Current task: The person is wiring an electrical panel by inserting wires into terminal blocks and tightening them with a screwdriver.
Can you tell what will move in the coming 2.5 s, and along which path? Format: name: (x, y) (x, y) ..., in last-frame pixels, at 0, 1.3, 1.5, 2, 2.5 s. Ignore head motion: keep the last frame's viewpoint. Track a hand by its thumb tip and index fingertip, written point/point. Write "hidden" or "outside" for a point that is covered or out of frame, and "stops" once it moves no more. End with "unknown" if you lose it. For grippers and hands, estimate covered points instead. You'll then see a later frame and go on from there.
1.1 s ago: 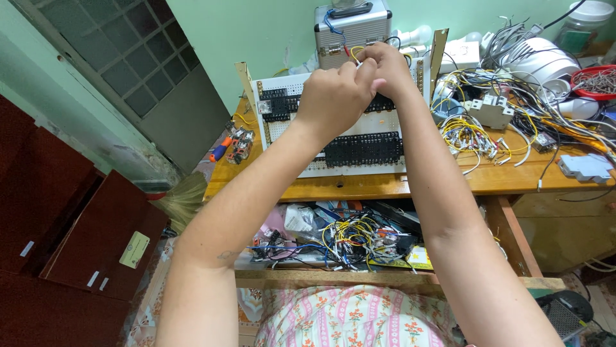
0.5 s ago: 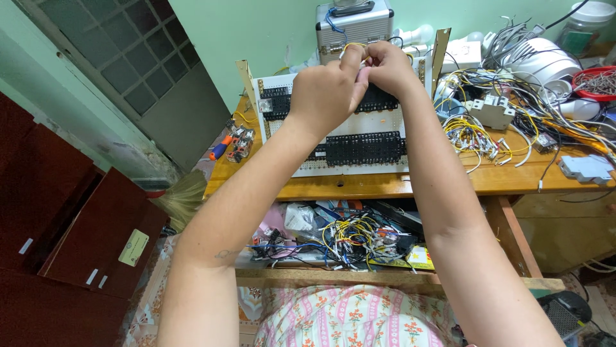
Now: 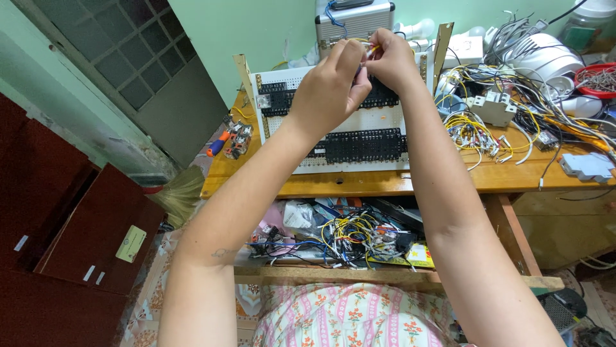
left hand: (363, 73)/(360, 62) (380, 86)/(388, 48) (387, 77)/(372, 44) (378, 75)/(371, 52) (369, 73)/(368, 56)
right hand: (369, 64)/(373, 53) (372, 59)/(372, 59) (370, 62)/(376, 59) (367, 51)/(369, 37) (391, 47)/(368, 44)

